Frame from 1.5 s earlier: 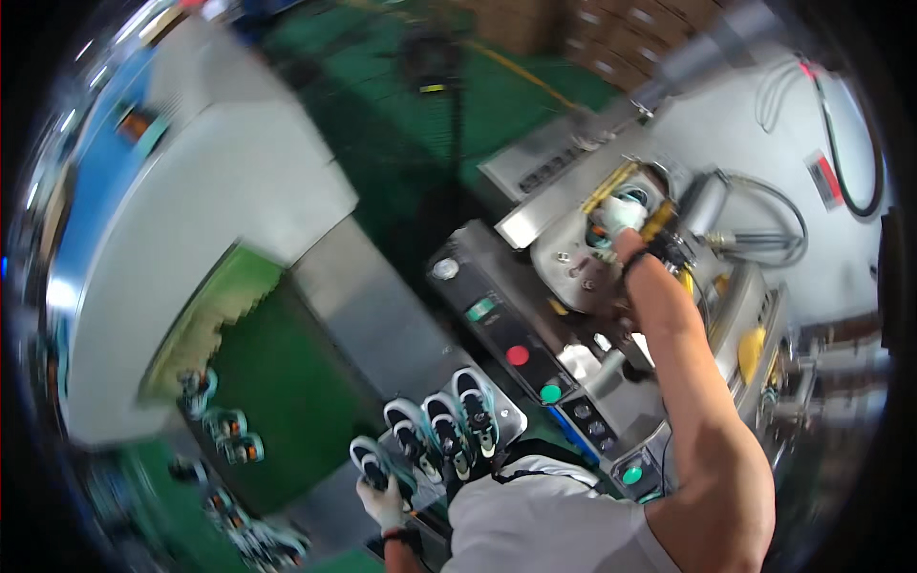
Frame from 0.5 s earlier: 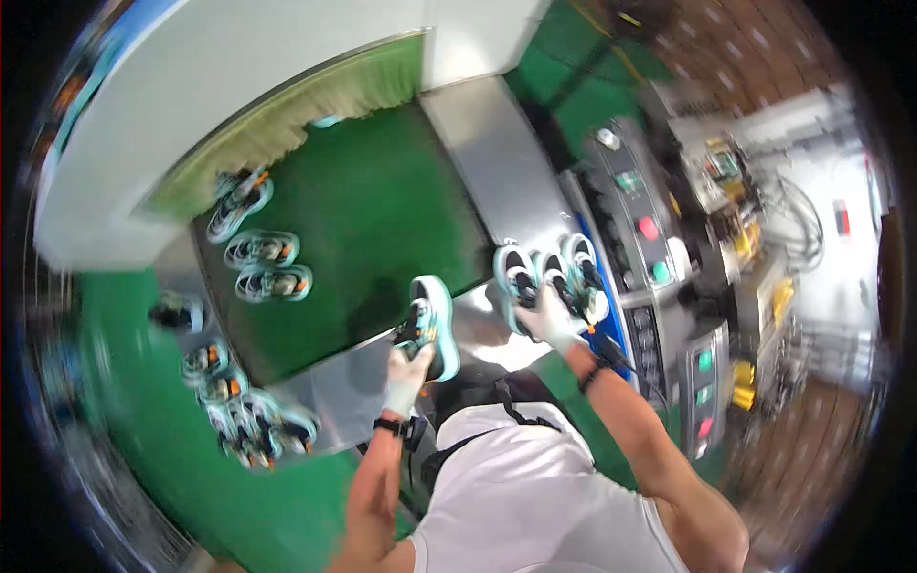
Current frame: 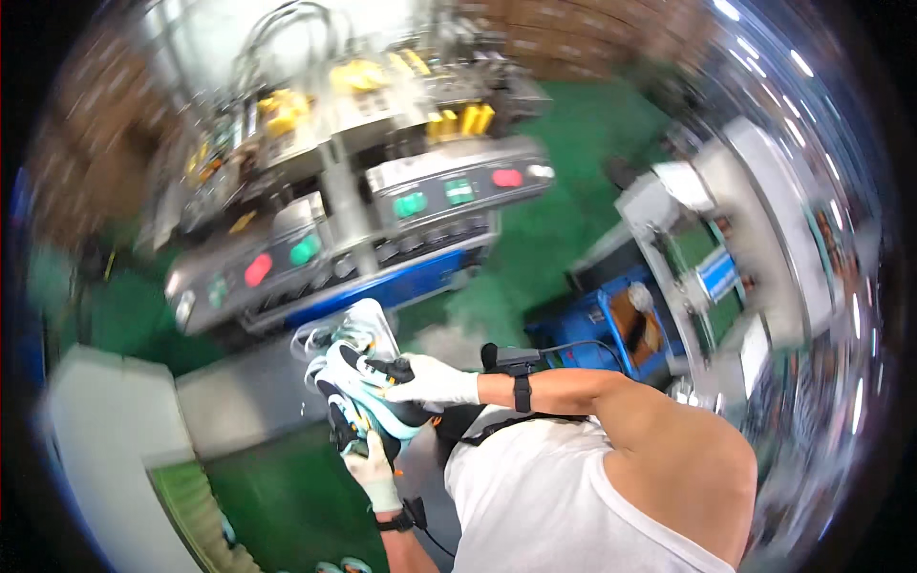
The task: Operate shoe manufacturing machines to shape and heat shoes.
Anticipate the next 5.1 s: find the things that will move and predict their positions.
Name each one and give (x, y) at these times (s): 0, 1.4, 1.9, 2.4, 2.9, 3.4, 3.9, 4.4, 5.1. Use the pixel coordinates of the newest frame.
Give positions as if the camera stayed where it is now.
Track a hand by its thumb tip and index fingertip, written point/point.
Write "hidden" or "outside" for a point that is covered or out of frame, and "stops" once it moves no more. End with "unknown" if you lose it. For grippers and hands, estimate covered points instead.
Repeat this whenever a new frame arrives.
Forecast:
black and turquoise sneaker: (348, 423) (721, 237) stops
black and turquoise sneaker: (375, 388) hidden hidden hidden (747, 284) stops
black and turquoise sneaker: outside outside outside (338, 480) (439, 177) (564, 166) (550, 118) (427, 95) hidden
black and turquoise sneaker: hidden hidden hidden hidden (472, 72) (448, 102) (433, 100) (370, 380) (350, 402)
left hand: (369, 437)/(356, 434) (350, 429)/(354, 436) outside (311, 486)/(327, 475) (468, 198)/(464, 191) (444, 103)/(423, 98) (413, 107)/(411, 113) (363, 412)/(361, 417) (357, 413)/(334, 424)
right hand: (392, 396)/(393, 374) (529, 285)/(527, 269) (506, 300)/(506, 285) (368, 481)/(327, 456) (449, 245)/(439, 218) (558, 205)/(544, 205) (546, 158)/(537, 154) (421, 111)/(429, 115) (424, 229)/(410, 194)

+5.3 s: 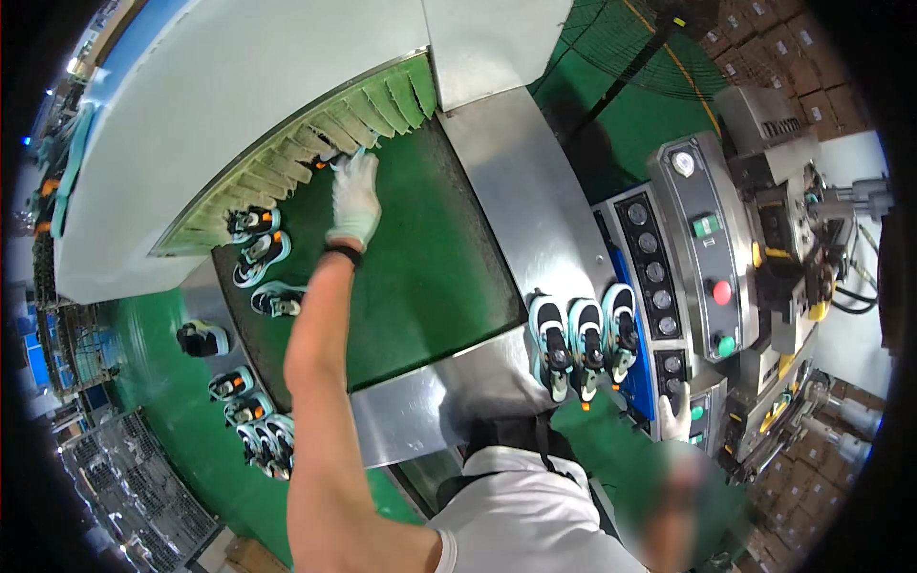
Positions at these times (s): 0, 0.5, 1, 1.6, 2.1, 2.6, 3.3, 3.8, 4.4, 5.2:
black and turquoise sneaker: (840, 261) (840, 261) (840, 261) (840, 261) (840, 261) (840, 261) (772, 203) (776, 276) (484, 382) (463, 381)
black and turquoise sneaker: (341, 155) (360, 161) (504, 331) (758, 424) (771, 409) (766, 405) (766, 412) (791, 247) (750, 207) (795, 205)
left hand: (367, 181)/(373, 157) (372, 151)/(359, 131) (493, 331)/(495, 297) (740, 334)/(751, 297) (778, 299)/(790, 265) (776, 260)/(789, 238) (767, 196)/(765, 172) (707, 253)/(704, 222) (483, 387)/(442, 382) (471, 393)/(459, 386)
right hand: (663, 401)/(686, 382) (606, 338)/(633, 326) (606, 344)/(606, 331) (745, 469)/(754, 412) (760, 448)/(760, 407) (754, 437)/(754, 397) (749, 440)/(750, 412) (796, 254)/(789, 241) (746, 186)/(742, 189) (557, 368)/(580, 324)

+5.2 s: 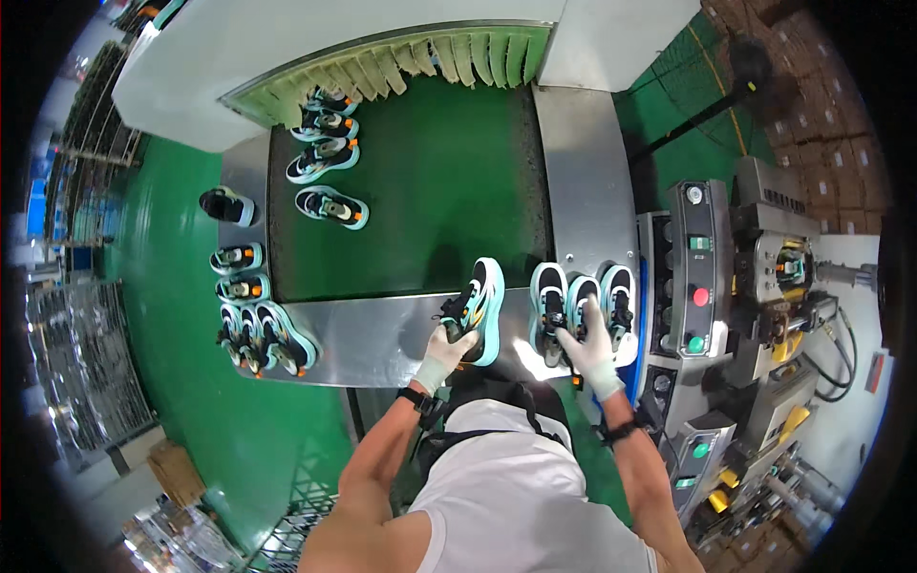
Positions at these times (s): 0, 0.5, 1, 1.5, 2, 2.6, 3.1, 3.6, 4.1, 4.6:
black and turquoise sneaker: (474, 314) (552, 312) outside outside outside stops
black and turquoise sneaker: (786, 464) (786, 464) (786, 464) (786, 464) (786, 464) (786, 464) (786, 464) (786, 464) (754, 463) (753, 437)
black and turquoise sneaker: (549, 311) (585, 359) outside outside hidden hidden hidden outside stops
black and turquoise sneaker: (332, 206) (332, 206) (332, 206) (332, 206) (332, 206) (332, 211) (394, 259) (729, 425) (667, 557) (680, 546)
left hand: (475, 333)/(462, 327) (517, 336)/(510, 315) (556, 561)/(570, 553) outside (576, 346)/(574, 336) (324, 202)/(315, 194) (376, 242)/(374, 238) (701, 455)/(718, 453) (747, 457)/(762, 437) (759, 421)/(758, 412)
right hand: (564, 332)/(595, 297) (586, 374)/(592, 360) outside outside (590, 494)/(598, 489) (644, 373)/(628, 381) unknown

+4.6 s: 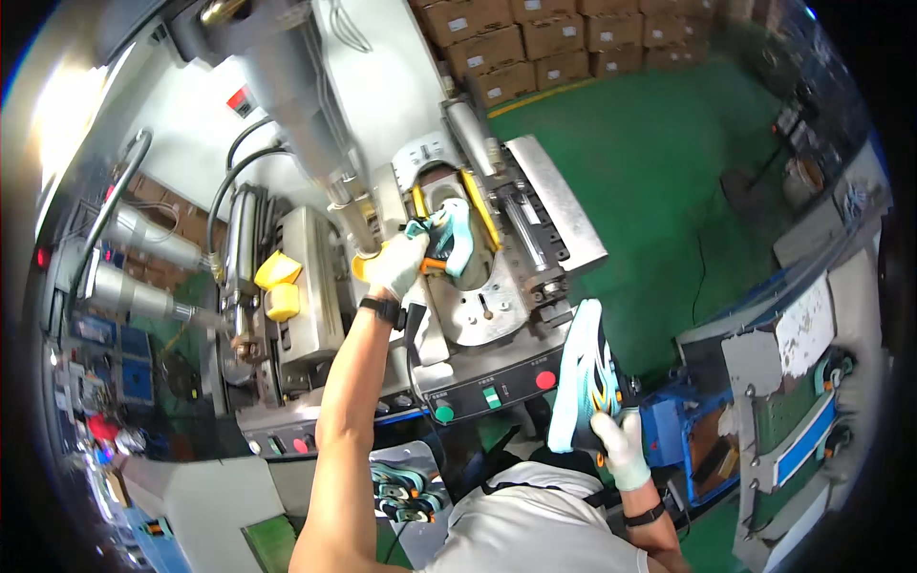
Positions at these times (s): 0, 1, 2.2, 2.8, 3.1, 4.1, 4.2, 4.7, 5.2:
black and turquoise sneaker: (446, 238) (402, 531) stops
black and turquoise sneaker: (226, 332) (226, 332) (226, 332) (226, 332) (226, 332) (226, 332) (256, 321) (230, 327) (291, 522)
black and turquoise sneaker: (587, 381) (422, 205) stops
black and turquoise sneaker: hidden hidden (317, 546) (355, 549) (360, 449) (370, 402) (381, 403) (368, 394) (280, 314)
left hand: (425, 239)/(422, 240) (432, 520)/(416, 532) (329, 551)/(318, 551) (343, 561)/(334, 542) (295, 469)/(274, 447) (270, 354)/(251, 343) (282, 337)/(262, 329) (258, 317)/(243, 317) (330, 529)/(320, 534)
right hand: (594, 417)/(596, 385) (423, 287)/(425, 250) (536, 455)/(539, 431) (371, 540)/(379, 538) (388, 469)/(377, 452) (388, 433)/(384, 386) (395, 435)/(395, 388) (381, 423)/(379, 390) (266, 310)/(272, 309)

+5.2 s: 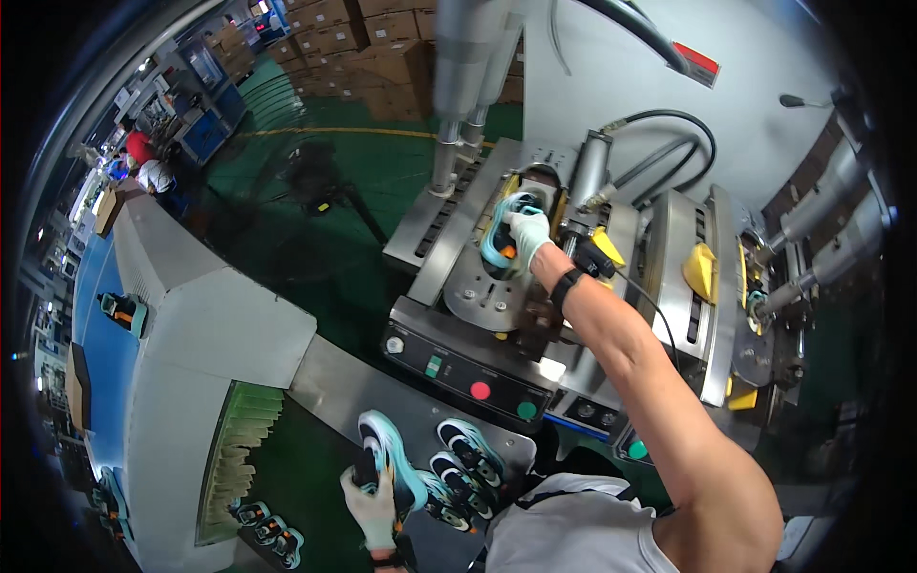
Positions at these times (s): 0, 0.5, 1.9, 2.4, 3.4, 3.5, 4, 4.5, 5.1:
black and turquoise sneaker: (441, 503) (441, 503) (502, 547) hidden hidden hidden hidden hidden hidden
black and turquoise sneaker: (387, 467) (420, 537) (459, 558) hidden hidden hidden hidden hidden hidden
black and turquoise sneaker: (512, 229) (514, 245) hidden hidden hidden hidden hidden hidden (537, 201)
black and turquoise sneaker: (288, 546) (288, 546) (288, 546) (288, 546) (288, 546) (288, 546) (290, 552) (364, 550) (738, 523)
left hand: (382, 475)/(357, 470) (448, 531)/(429, 540) (466, 540)/(464, 531) outside (425, 501)/(418, 496) (361, 512)/(360, 511) (286, 547)/(283, 551) (402, 531)/(397, 525) (696, 407)/(700, 370)
right hand: (503, 212)/(506, 216) (514, 213)/(518, 220) (506, 546)/(524, 526) unknown

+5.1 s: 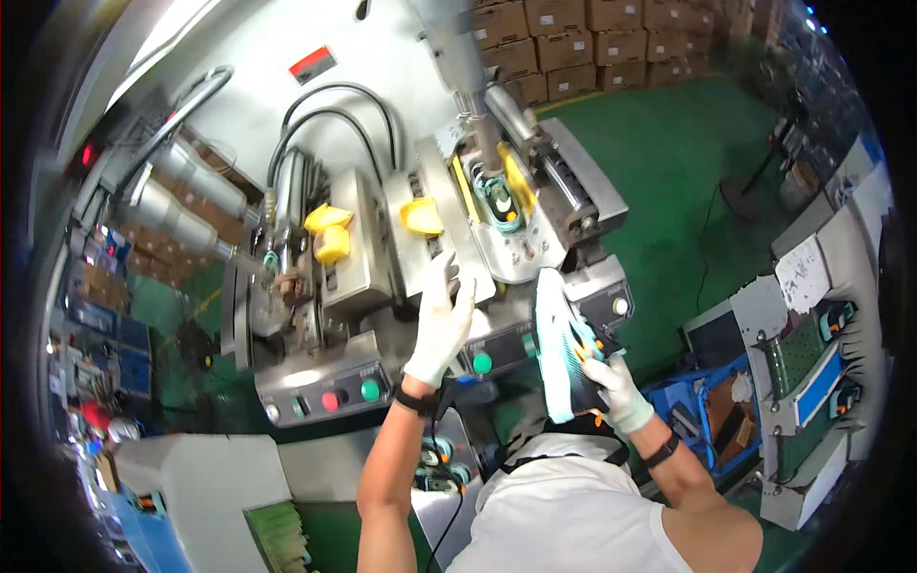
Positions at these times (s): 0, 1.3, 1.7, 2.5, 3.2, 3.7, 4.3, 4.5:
black and turquoise sneaker: (497, 198) (422, 509) (422, 505) (429, 492) stops
black and turquoise sneaker: (572, 348) (445, 184) (317, 346) stops
black and turquoise sneaker: hidden hidden outside (288, 545) (383, 546) (327, 436) (352, 320) (379, 343)
left hand: (471, 282)/(451, 254) (422, 538)/(417, 537) (451, 492)/(430, 507) (307, 537)/(302, 538) (405, 539)/(404, 542) (364, 449)/(352, 427) (336, 383)/(319, 365) (307, 364)/(293, 348)
right hand: (586, 369)/(573, 340) (482, 189)/(491, 191) (458, 266)/(460, 226) (614, 366)/(614, 345) (469, 458)/(477, 443) (408, 417)/(394, 420) (454, 324)/(429, 315) (469, 327)/(451, 317)

